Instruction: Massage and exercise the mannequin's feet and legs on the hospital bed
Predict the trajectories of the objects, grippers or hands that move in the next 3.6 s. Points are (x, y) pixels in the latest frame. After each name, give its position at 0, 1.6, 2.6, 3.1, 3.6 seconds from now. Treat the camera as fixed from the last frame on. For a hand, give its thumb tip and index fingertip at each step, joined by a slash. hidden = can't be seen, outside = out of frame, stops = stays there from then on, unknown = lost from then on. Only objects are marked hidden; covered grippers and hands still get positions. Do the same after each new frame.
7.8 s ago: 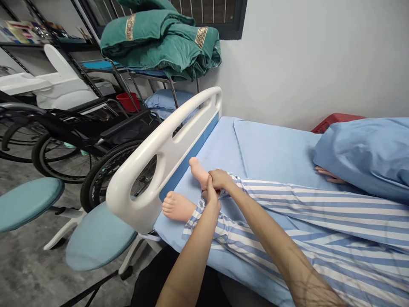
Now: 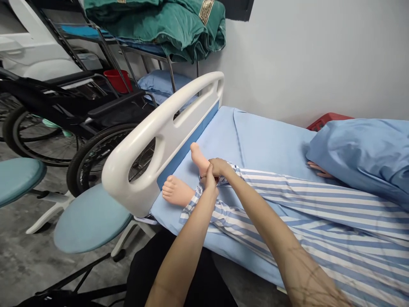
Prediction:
right hand: (204, 175)/(209, 168) (210, 167)/(212, 165) (206, 174)/(210, 169) (208, 170)/(211, 165) (208, 174)/(209, 170)

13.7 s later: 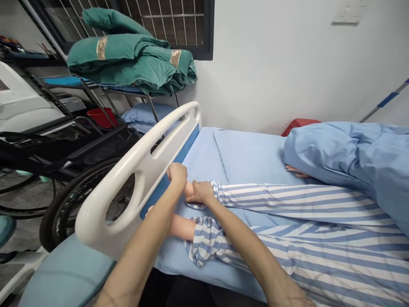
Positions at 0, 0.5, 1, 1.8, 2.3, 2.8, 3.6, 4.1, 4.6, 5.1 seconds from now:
right hand: (185, 200)/(194, 187) (185, 202)/(194, 187) (185, 203)/(194, 189) (186, 200)/(194, 187) (189, 196)/(196, 189) (185, 239)/(184, 226) outside/(187, 294) stops

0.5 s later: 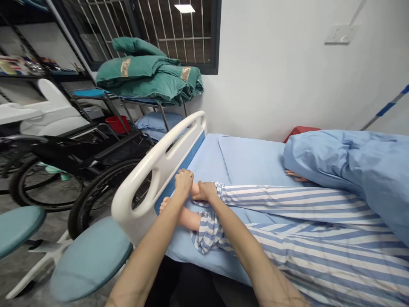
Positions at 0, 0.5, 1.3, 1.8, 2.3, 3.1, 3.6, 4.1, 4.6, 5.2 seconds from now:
right hand: (193, 198)/(200, 186) (193, 199)/(201, 187) (193, 197)/(200, 186) (196, 194)/(202, 188) (193, 226)/(192, 216) outside/(193, 279) outside/(194, 279) outside/(193, 279) outside/(193, 280) (194, 306)/(194, 280)

